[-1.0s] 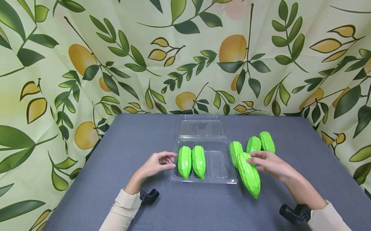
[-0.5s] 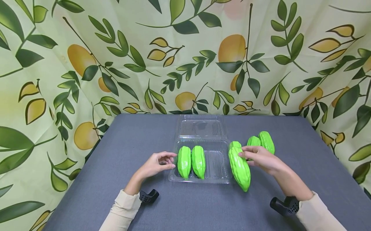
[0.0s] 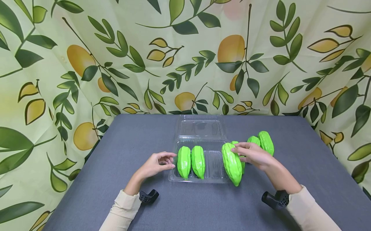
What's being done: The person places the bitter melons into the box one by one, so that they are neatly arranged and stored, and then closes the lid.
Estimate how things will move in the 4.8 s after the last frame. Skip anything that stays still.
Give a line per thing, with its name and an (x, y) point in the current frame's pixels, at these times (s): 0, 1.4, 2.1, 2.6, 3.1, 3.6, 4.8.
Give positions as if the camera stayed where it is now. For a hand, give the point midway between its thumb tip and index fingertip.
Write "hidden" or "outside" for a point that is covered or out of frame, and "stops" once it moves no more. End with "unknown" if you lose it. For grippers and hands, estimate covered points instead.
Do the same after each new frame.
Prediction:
green bitter melon: (232, 164) (216, 158) (213, 159) (212, 161) stops
right hand: (235, 149) (221, 144) (217, 148) (216, 151) (217, 150) (224, 148) (249, 139)

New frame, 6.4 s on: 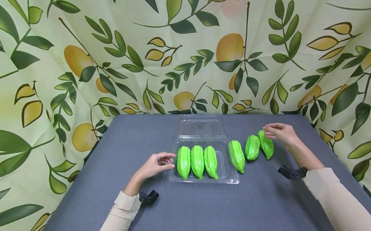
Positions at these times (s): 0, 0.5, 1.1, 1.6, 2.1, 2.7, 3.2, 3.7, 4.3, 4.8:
green bitter melon: (266, 144) (266, 144) (266, 144) (266, 144) (265, 145) (266, 146) (268, 143) (267, 144) (262, 145) (258, 148)
right hand: (267, 128) (269, 125) (274, 127) (273, 131) (269, 134) (269, 135) (273, 133) (273, 132) (267, 132) (262, 134)

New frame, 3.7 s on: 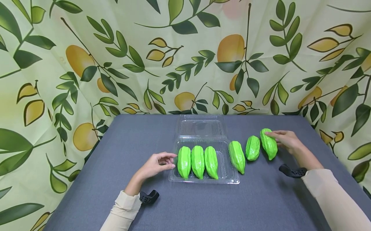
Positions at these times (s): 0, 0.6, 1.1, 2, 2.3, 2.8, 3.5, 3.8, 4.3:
green bitter melon: (268, 144) (264, 145) (260, 147) (251, 152) (248, 153) (243, 155) (238, 156) (234, 157) (229, 158)
right hand: (274, 133) (267, 133) (262, 134) (253, 139) (250, 140) (244, 141) (239, 142) (235, 143) (232, 143)

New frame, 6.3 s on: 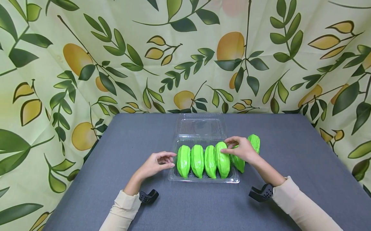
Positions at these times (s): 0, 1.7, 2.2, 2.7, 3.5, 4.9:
right hand: (226, 147) (243, 143) (255, 139) (261, 137) (263, 138) (260, 140)

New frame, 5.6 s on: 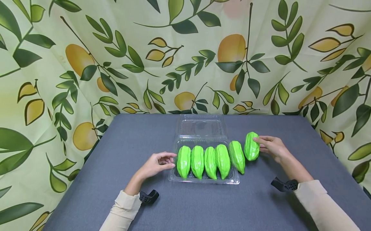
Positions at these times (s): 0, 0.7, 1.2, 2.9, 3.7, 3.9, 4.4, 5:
short green bitter melon: (252, 146) (244, 147) (239, 147) (215, 155) (206, 157) (203, 158) (197, 158) (194, 158)
right hand: (260, 138) (251, 137) (246, 137) (221, 143) (211, 145) (209, 146) (202, 147) (198, 146)

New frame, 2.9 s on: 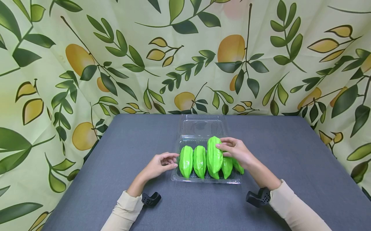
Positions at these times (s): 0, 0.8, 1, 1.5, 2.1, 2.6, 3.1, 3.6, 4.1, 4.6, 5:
short green bitter melon: (214, 155) (206, 157) (203, 158) (197, 158) (194, 158) stops
right hand: (220, 143) (211, 145) (209, 146) (202, 147) (198, 146) (197, 147) (199, 147) (203, 146) (211, 145) (220, 143) (226, 142)

